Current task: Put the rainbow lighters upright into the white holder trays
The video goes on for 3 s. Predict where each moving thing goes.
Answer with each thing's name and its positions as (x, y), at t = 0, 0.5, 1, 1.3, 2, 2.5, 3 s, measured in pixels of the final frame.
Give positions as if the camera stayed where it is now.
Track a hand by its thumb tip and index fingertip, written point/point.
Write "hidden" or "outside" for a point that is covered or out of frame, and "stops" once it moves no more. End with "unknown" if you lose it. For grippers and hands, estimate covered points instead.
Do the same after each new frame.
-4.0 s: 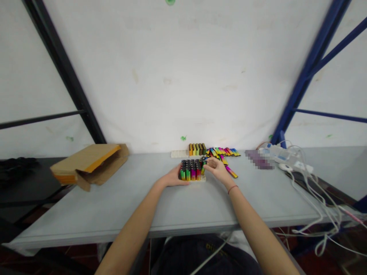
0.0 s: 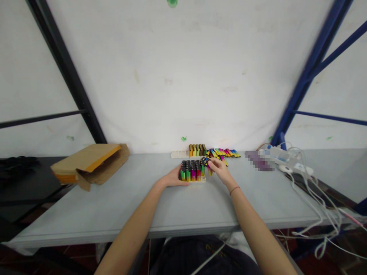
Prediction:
purple-yellow lighter: (210, 168) (203, 172) stops
right hand: (208, 162)/(208, 165) (203, 168)/(203, 165) (204, 168)/(203, 165) (220, 163)/(218, 160) (223, 165)/(223, 166) (227, 167)/(226, 165) (219, 161)/(219, 159)

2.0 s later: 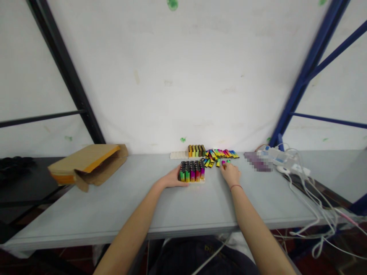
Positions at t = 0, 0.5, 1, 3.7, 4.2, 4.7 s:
purple-yellow lighter: (224, 164) (224, 165) (221, 162) (216, 164) (209, 171) (202, 175)
right hand: (222, 166)/(222, 166) (226, 168)/(225, 166) (218, 162)/(218, 160) (215, 156)/(214, 166) (208, 164)/(210, 167) (204, 174)/(206, 171)

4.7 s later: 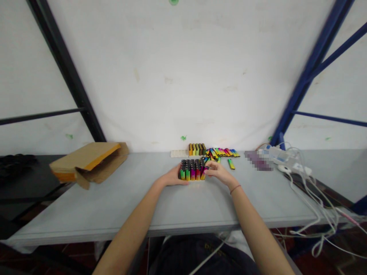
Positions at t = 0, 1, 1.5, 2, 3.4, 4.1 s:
white holder tray filled with lighters: (193, 171) (193, 171) (193, 171) (193, 171) (157, 157) (179, 149)
white holder tray: (179, 154) (179, 154) (179, 154) (179, 154) (180, 167) (187, 173)
purple-yellow lighter: (203, 173) (203, 174) (203, 174) (203, 174) (166, 158) (186, 151)
green-yellow lighter: (231, 163) (227, 162) (221, 161) (219, 161) (223, 167) (223, 167)
left hand: (189, 184)/(189, 162) (188, 184)/(188, 162) (189, 184)/(189, 163) (188, 185)/(189, 163) (154, 165)/(153, 164) (176, 157)/(173, 150)
right hand: (205, 172)/(206, 169) (228, 165)/(228, 165) (217, 163)/(217, 160) (217, 162)/(218, 163) (179, 178)/(179, 174) (192, 185)/(187, 179)

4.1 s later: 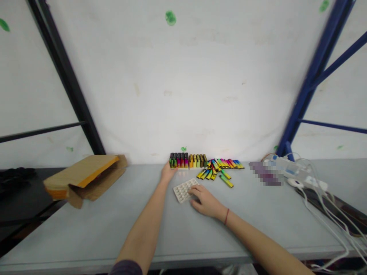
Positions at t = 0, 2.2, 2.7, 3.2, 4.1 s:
white holder tray: (186, 190) (201, 195) stops
green-yellow lighter: (227, 181) hidden hidden hidden (190, 182)
left hand: (176, 169)/(173, 161) (190, 207)/(191, 187) stops

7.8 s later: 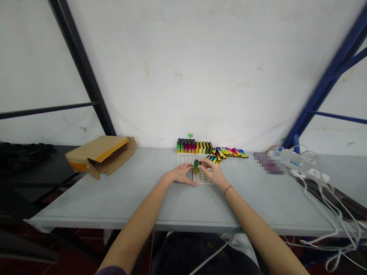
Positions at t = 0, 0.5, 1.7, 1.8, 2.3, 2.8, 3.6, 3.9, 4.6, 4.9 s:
yellow gradient lighter: hidden hidden hidden (223, 160) (220, 161) (225, 161) (226, 162) (226, 162) (210, 164) (202, 166)
right hand: (199, 167)/(198, 163) (204, 164)/(203, 160) (222, 166)/(223, 168) (221, 163)/(221, 166) (216, 156)/(218, 162) (228, 151)/(229, 162) (230, 152)/(228, 162) (231, 154)/(229, 163) unknown

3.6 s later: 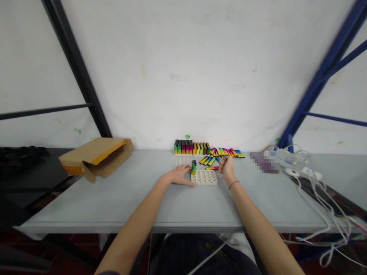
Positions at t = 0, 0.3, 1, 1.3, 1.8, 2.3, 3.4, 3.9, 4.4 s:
yellow gradient lighter: (222, 162) (223, 162) (207, 165) (199, 166) (194, 171) stops
red-yellow lighter: (213, 168) (213, 168) (213, 168) (213, 168) (213, 168) (213, 168) (219, 161) (220, 161) (223, 161)

